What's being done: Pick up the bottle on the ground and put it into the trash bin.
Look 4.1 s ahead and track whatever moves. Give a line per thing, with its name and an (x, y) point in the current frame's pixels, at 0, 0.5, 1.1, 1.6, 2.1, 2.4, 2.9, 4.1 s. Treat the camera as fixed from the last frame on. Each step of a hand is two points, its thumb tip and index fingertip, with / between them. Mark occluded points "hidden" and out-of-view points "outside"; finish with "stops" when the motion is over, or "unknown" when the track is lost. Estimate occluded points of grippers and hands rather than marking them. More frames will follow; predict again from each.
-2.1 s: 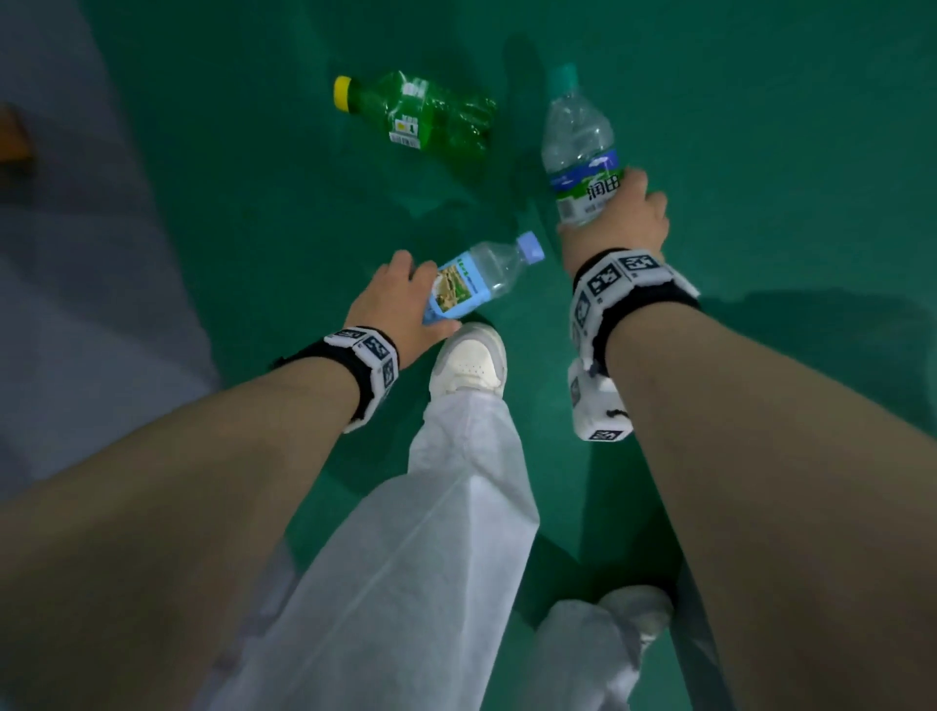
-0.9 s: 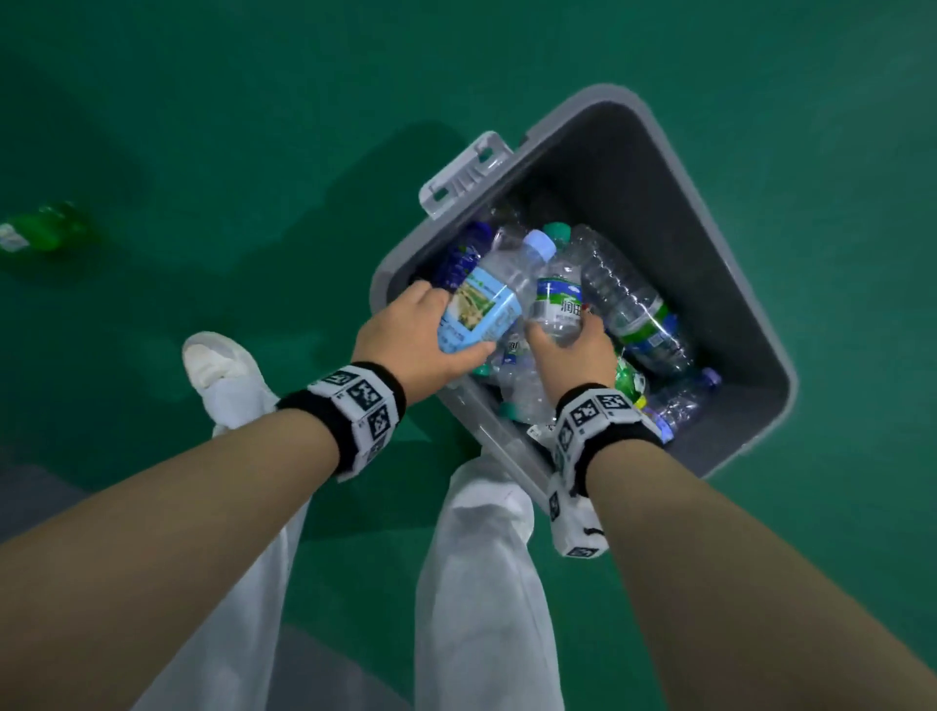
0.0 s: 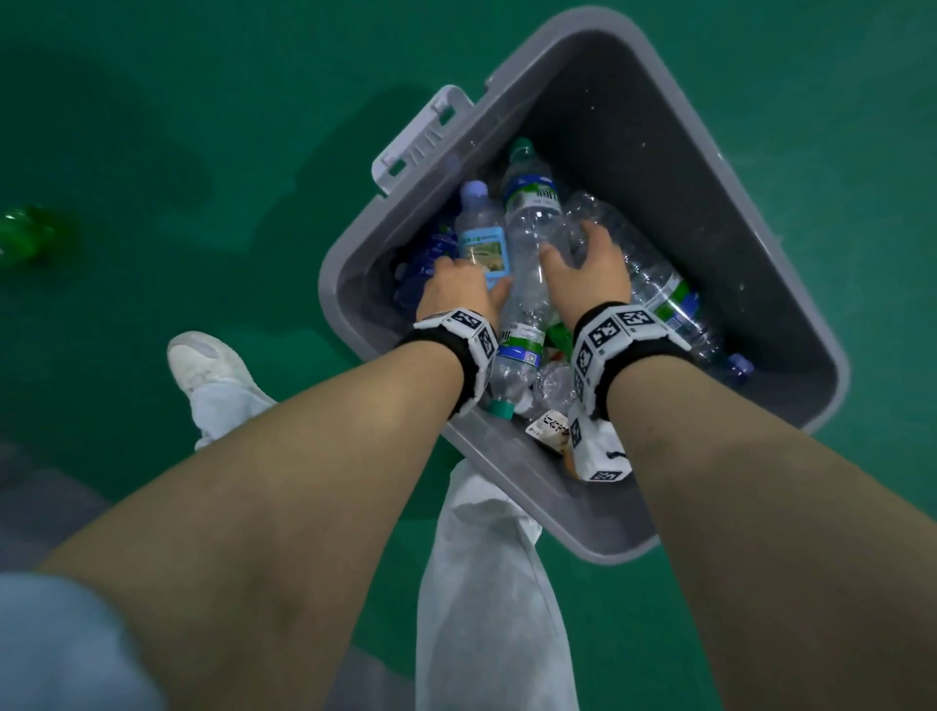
clear bottle with green cap and blue-green label: (533, 208) (520, 187) stops
small green bottle with yellow cap: (25, 236) (25, 236) (25, 236) outside outside outside outside (549, 410)
left hand: (508, 274)/(463, 274) (410, 226)/(422, 216) (72, 258)/(94, 262) (44, 250)/outside outside outside outside/(10, 167) (436, 353)/(451, 344)
right hand: (545, 242)/(585, 218) (437, 227)/(454, 221) (118, 214)/(142, 221) (127, 263)/(141, 268) (178, 250)/(186, 253) (164, 227)/(167, 230) (125, 236)/(135, 243) (534, 451)/(579, 380)

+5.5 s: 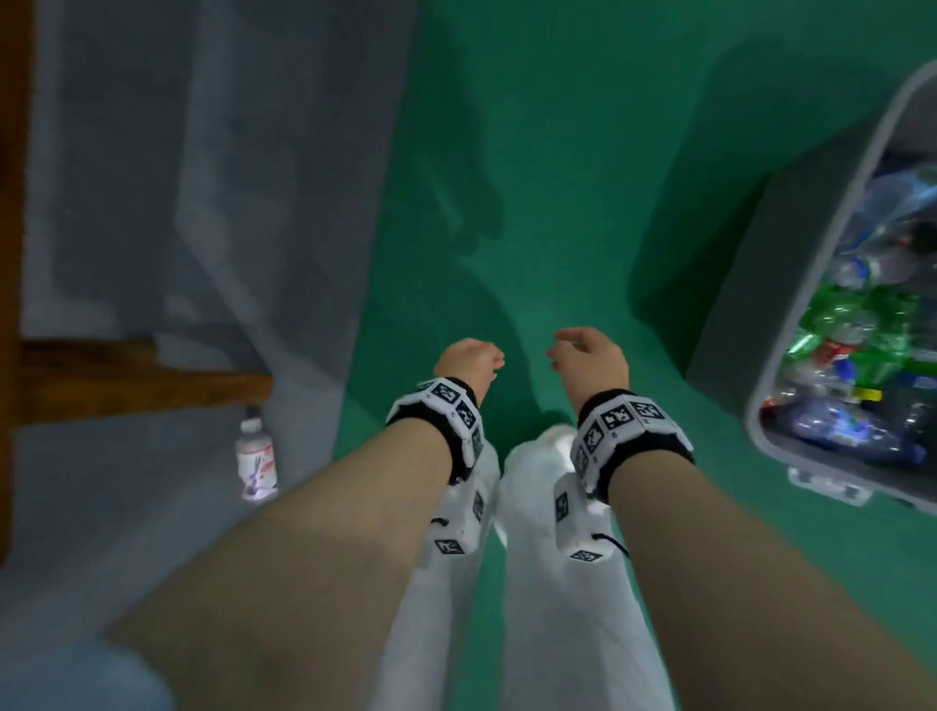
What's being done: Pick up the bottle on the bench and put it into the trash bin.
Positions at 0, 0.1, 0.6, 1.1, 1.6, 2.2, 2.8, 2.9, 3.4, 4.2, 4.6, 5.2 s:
white-capped bottle with red and white floral label: (256, 460) (256, 460) (256, 460) (256, 460) (251, 447) (250, 502) outside outside outside outside (286, 577) (826, 440)
clear bottle with white cap and dark green label: hidden hidden hidden hidden hidden hidden outside outside outside (15, 535) (402, 512) (915, 458)
left hand: (498, 355)/(506, 360) (470, 390)/(473, 398) (335, 467)/(346, 473) (251, 492)/(250, 496) (265, 455)/(266, 455) (251, 501)/(267, 489) outside outside outside outside (313, 633)/(280, 563) (861, 482)/(780, 413)
right hand: (554, 348)/(549, 336) (516, 374)/(512, 362) (416, 468)/(414, 457) (337, 483)/(335, 476) (360, 472)/(357, 467) (310, 489)/(310, 486) outside outside outside outside/(37, 517) (367, 542)/(420, 502) (897, 457)/outside

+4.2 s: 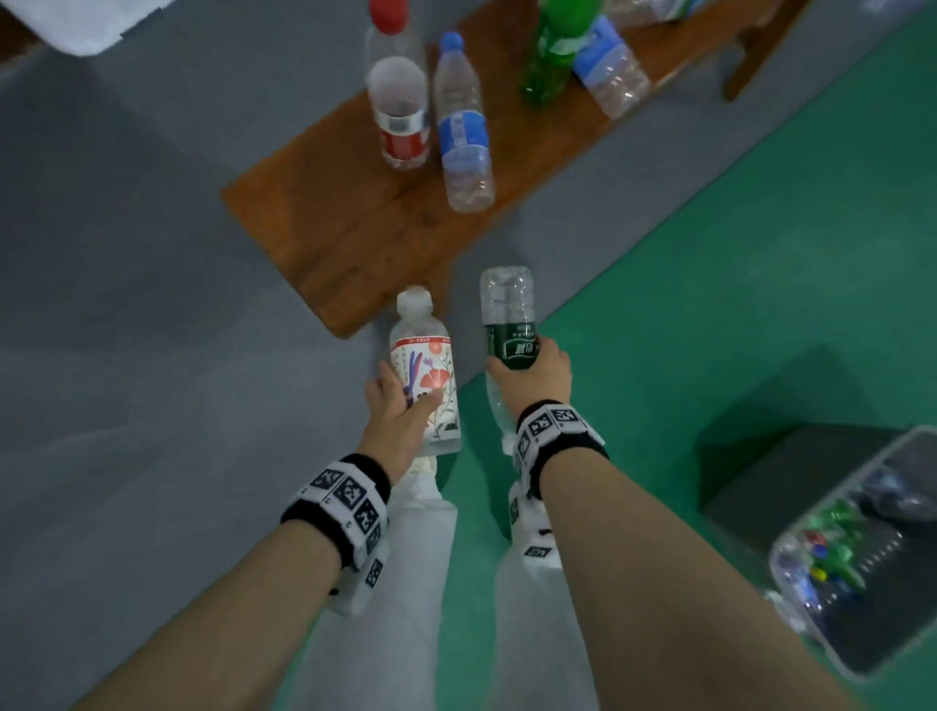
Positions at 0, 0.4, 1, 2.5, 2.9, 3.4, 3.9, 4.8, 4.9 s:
white-capped bottle with red and white floral label: (425, 372) (637, 467) (855, 568) stops
clear bottle with white cap and dark green label: (512, 346) (696, 470) (874, 600) (872, 580) stops
clear bottle with red cap and red-white label: (398, 91) (398, 91) (398, 91) (398, 91) (398, 91) (398, 91) (398, 91) (427, 174) (451, 189)
clear bottle with blue cap and blue label: (463, 128) (463, 128) (463, 128) (463, 128) (463, 128) (463, 128) (463, 128) (507, 187) (526, 202)
left hand: (439, 385)/(386, 357) (659, 503)/(619, 457) (867, 594)/(832, 542) (863, 499)/(848, 503) (826, 351)/(814, 360) (633, 181)/(636, 187) (439, 144)/(360, 177) (477, 183)/(421, 172) (498, 204)/(443, 185)
right hand: (491, 358)/(526, 344) (690, 474)/(707, 472) (879, 593)/(886, 609) (891, 533)/(885, 526) (869, 383)/(852, 376) (706, 181)/(689, 178) (476, 123)/(495, 124) (509, 221)/(534, 196) (526, 240)/(548, 215)

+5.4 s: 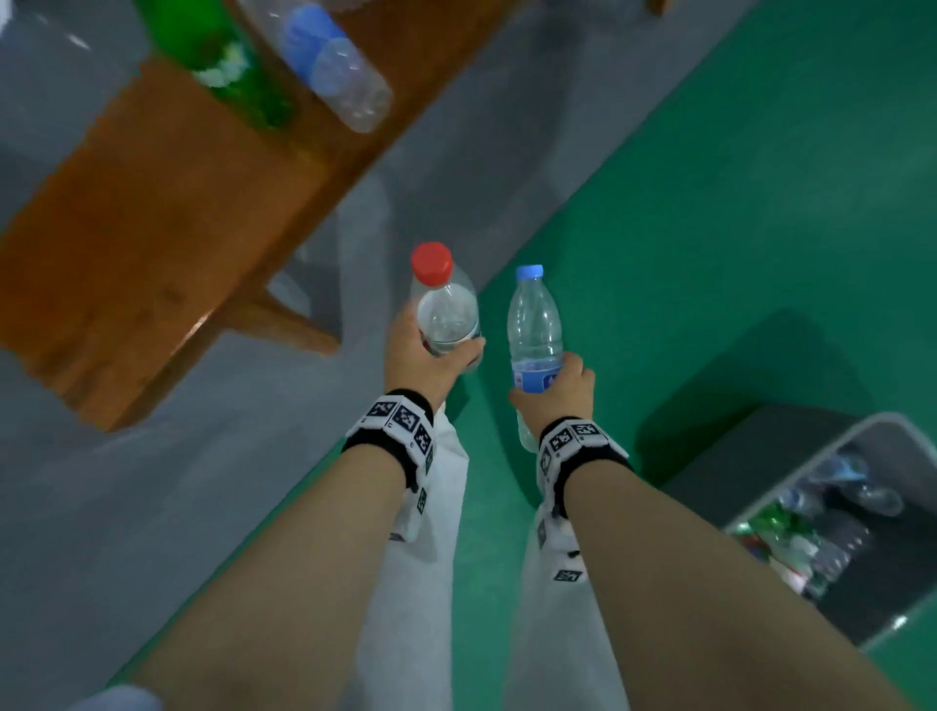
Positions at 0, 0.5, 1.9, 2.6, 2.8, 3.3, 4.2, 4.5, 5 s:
clear bottle with red cap and red-white label: (445, 309) (731, 438) (834, 521) (839, 507) stops
clear bottle with blue cap and blue label: (534, 352) (793, 503) (876, 609) (882, 602) stops
tall green Sprite bottle with yellow cap: (217, 56) (217, 56) (217, 56) (217, 56) (217, 56) (217, 56) (199, 32) (264, 73) (608, 233)
clear bottle with blue cap and blue label: (318, 50) (318, 50) (318, 50) (318, 50) (318, 50) (318, 50) (282, 21) (354, 53) (666, 267)
left hand: (486, 345)/(444, 298) (801, 502)/(771, 452) (851, 555)/(834, 527) (836, 483)/(827, 485) (788, 403)/(781, 406) (497, 192)/(502, 195) (275, 60)/(204, 42) (343, 102)/(281, 93) (647, 288)/(610, 248)
right hand: (518, 394)/(556, 364) (772, 530)/(808, 522) (842, 627)/(877, 628) (825, 520)/(816, 505) (791, 451)/(778, 435) (580, 218)/(570, 210) (303, 86)/(346, 36) (381, 135)/(407, 78) (646, 321)/(677, 290)

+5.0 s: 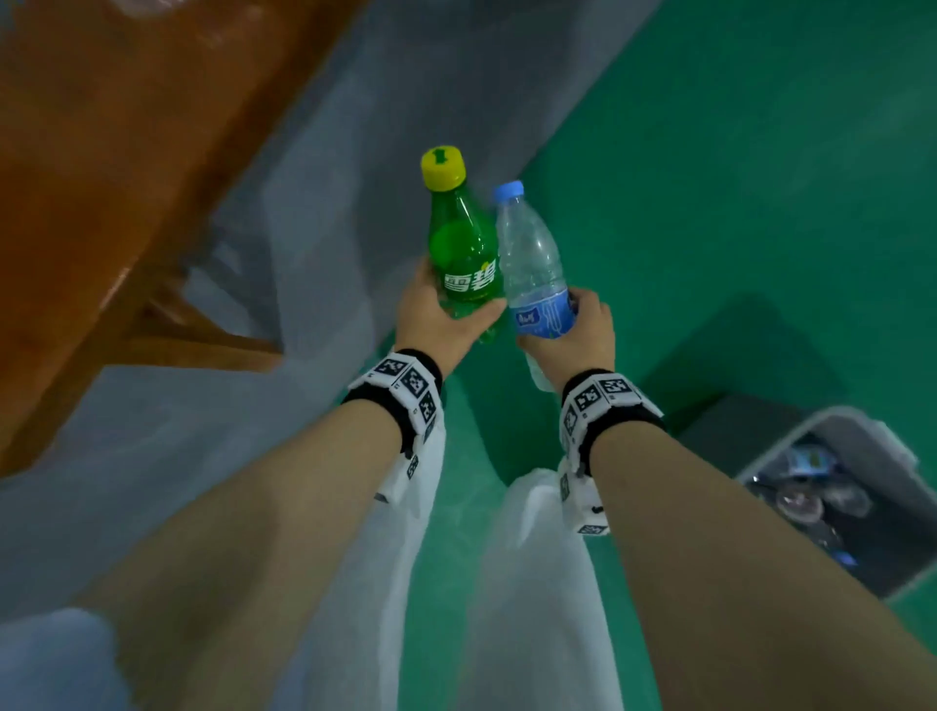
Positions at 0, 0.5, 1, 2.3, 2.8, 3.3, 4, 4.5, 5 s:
tall green Sprite bottle with yellow cap: (461, 246) (814, 455) (837, 508) (799, 456) stops
clear bottle with blue cap and blue label: (533, 279) (787, 496) (860, 570) (833, 532) stops
clear bottle with green cap and blue-green label: outside outside outside outside outside outside outside outside (362, 100)
left hand: (508, 305)/(469, 261) (781, 503)/(758, 455) (819, 545)/(783, 504) (769, 437)/(761, 438) (473, 158)/(481, 173) outside outside (192, 12)/outside (388, 130)/(344, 91)
right hand: (524, 337)/(563, 298) (739, 514)/(779, 515) (835, 562)/(840, 588) (781, 463)/(793, 454) (564, 207)/(580, 187) outside outside outside outside

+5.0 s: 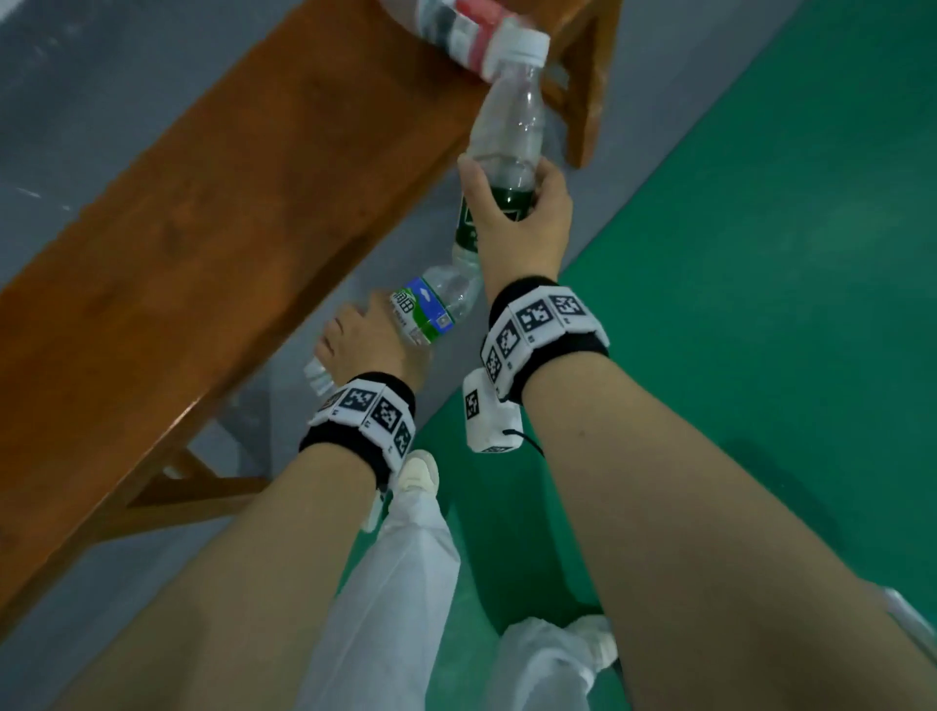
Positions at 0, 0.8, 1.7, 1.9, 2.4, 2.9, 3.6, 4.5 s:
clear bottle with green cap and blue-green label: (406, 320) (808, 648) outside outside outside hidden hidden hidden
clear bottle with white cap and dark green label: (502, 158) (898, 710) outside outside outside hidden hidden hidden
left hand: (427, 344)/(388, 308) (839, 696)/(779, 638) outside outside (858, 683)/(848, 686) (858, 374)/(836, 379) (490, 4)/(464, 11) outside/(442, 62)
right hand: (460, 156)/(511, 164) (869, 682)/(873, 693) outside outside outside (923, 419)/(904, 410) outside outside

